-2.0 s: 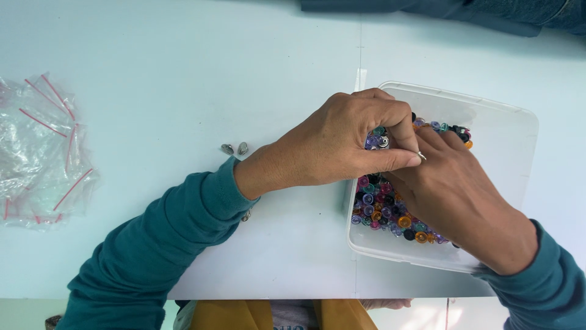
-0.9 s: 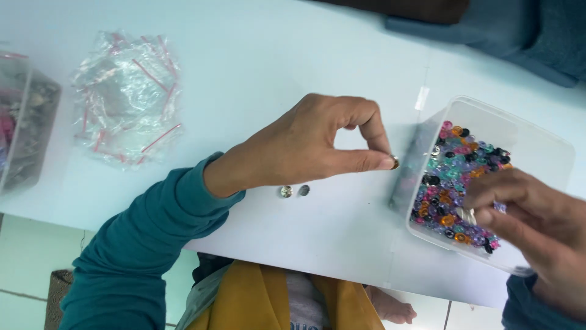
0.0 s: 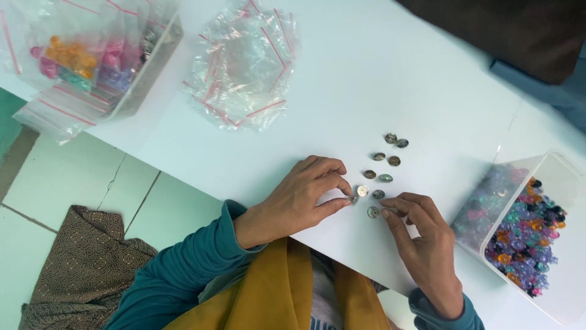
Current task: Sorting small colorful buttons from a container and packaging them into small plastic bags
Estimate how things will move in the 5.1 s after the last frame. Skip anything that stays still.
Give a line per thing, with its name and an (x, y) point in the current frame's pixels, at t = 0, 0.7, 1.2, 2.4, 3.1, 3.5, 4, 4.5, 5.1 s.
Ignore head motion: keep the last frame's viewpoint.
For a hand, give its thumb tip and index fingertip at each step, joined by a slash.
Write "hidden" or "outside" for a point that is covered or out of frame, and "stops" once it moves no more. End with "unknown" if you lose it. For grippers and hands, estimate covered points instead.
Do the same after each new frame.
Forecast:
small clear zip bag: hidden hidden hidden (435, 143) (419, 156) (417, 151) (409, 136) (398, 114) (400, 125)
dark metal button: (391, 138) (391, 138) (391, 138) (391, 138) (391, 138) (391, 138) (391, 138) (403, 143) hidden
dark metal button: (402, 143) (402, 143) (402, 143) (402, 143) (402, 143) (402, 143) (402, 143) (409, 146) (428, 136)
left hand: (346, 201)/(348, 193) (232, 136)/(234, 128) (231, 134)/(232, 128) (429, 143)/(422, 142) (400, 138)/(400, 157) (421, 175)/(443, 126) (420, 165)/(431, 118) (414, 142)/(419, 93) (410, 155)/(421, 108)
right hand: (387, 214)/(385, 203) (268, 102)/(262, 75) (260, 93)/(255, 88) (452, 184)/(467, 164) (406, 176)/(423, 160) (413, 169)/(417, 169) (443, 166)/(444, 145) (392, 140)/(395, 141) (432, 139)/(439, 128)

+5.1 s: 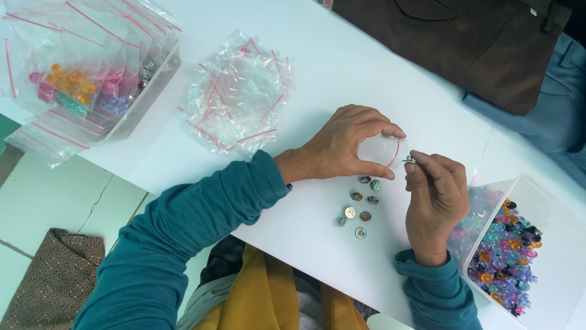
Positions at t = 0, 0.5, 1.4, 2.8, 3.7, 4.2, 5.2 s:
small clear zip bag: (382, 150) (381, 153) (382, 136) (383, 127) (384, 155) (383, 157) (382, 136)
dark metal button: (356, 196) (356, 196) (356, 196) (356, 196) (407, 167) (380, 158) hidden
dark metal button: (373, 200) (373, 200) (373, 200) (373, 198) (413, 168) hidden hidden
dark metal button: (408, 160) (375, 151) hidden hidden hidden hidden hidden
left hand: (392, 179)/(401, 134) (393, 181)/(402, 138) (393, 163)/(401, 120) (395, 154)/(402, 111) (393, 183)/(407, 142) (394, 186)/(407, 145) (393, 164)/(403, 120)
right hand: (412, 163)/(417, 153) (412, 168)/(414, 154) (370, 175)/(372, 168) (363, 201)/(365, 180) (407, 170)/(415, 154) (411, 168)/(415, 157) (366, 227)/(358, 219)

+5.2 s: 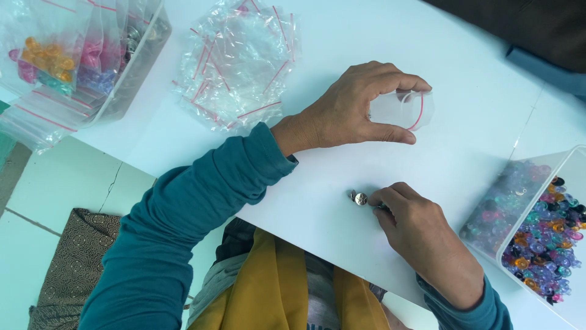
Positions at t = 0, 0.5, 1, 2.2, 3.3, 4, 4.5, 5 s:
small clear zip bag: (402, 110) (406, 134) (408, 152) (406, 122) (416, 122) (438, 125) (444, 136) (440, 142)
silver metal button: (353, 195) (353, 195) (353, 195) (396, 187) hidden hidden hidden hidden
silver metal button: (378, 207) (423, 184) (425, 163) hidden hidden hidden hidden hidden
shiny silver metal button: (361, 198) (361, 198) (361, 198) (405, 189) hidden hidden hidden hidden
left hand: (414, 145)/(428, 90) (413, 166)/(432, 117) (412, 187)/(435, 138) (415, 157)/(433, 104) (425, 127)/(447, 99) (413, 157)/(427, 115) (409, 153)/(417, 135) (410, 161)/(408, 148)
right hand: (381, 212)/(373, 204) (431, 185)/(422, 178) (428, 167)/(430, 163) (392, 193)/(395, 177) (435, 155)/(463, 122) (420, 141)/(419, 140) (425, 144)/(432, 136) (421, 144)/(424, 136)

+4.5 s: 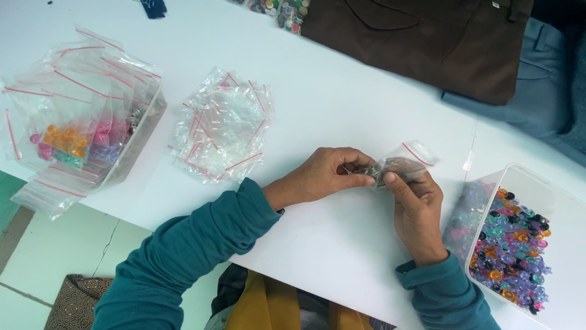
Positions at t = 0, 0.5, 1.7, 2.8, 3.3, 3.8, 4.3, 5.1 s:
small clear zip bag: (398, 165) (397, 171) (398, 164) (386, 164) (391, 159) (399, 161) (395, 159) (397, 173)
left hand: (373, 182)/(378, 167) (374, 189)/(373, 179) (377, 195)/(373, 184) (373, 173)/(371, 171) (375, 175)/(373, 171) (378, 178)/(377, 172) (377, 176)/(377, 172) (379, 185)/(371, 186)
right hand: (385, 173)/(389, 166) (382, 174)/(384, 167) (383, 174)/(387, 174) (378, 175)/(381, 178) (375, 174)/(378, 176) (387, 174)/(388, 176) (403, 168)/(400, 163) (378, 178)/(383, 176)

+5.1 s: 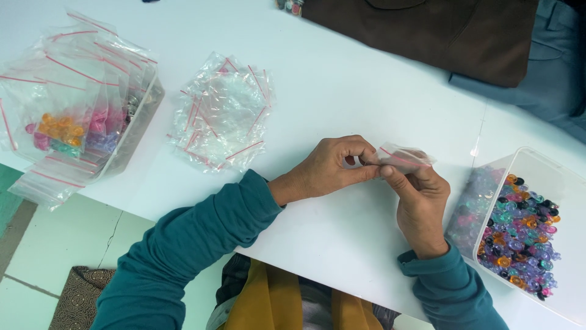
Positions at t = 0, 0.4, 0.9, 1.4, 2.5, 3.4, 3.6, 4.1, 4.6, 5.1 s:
small clear zip bag: (400, 159) (399, 157) (386, 158) (384, 157) (384, 159) (379, 165) (381, 161) (358, 150) (170, 123) outside
left hand: (381, 172)/(373, 173) (381, 175)/(372, 177) (378, 160)/(374, 158) (378, 162)/(375, 162) (376, 153)/(378, 150) (375, 159)/(379, 144) (375, 164)/(375, 160) (345, 151)/(348, 141) outside outside
right hand: (381, 165)/(386, 163) (410, 157)/(413, 156) (362, 173)/(369, 170) (394, 159)/(397, 161) (413, 156)/(406, 154) (354, 173)/(358, 174) (364, 165)/(363, 170) (371, 157)/(367, 155) (180, 133)/(179, 131) (17, 111)/(12, 73)

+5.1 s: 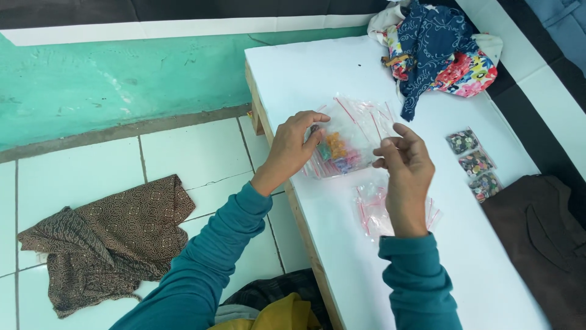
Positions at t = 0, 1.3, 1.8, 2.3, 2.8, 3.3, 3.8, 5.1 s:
left hand: (324, 131)/(328, 118) outside outside outside outside outside outside outside/(466, 329)
right hand: (385, 142)/(396, 127) outside outside outside outside outside outside outside

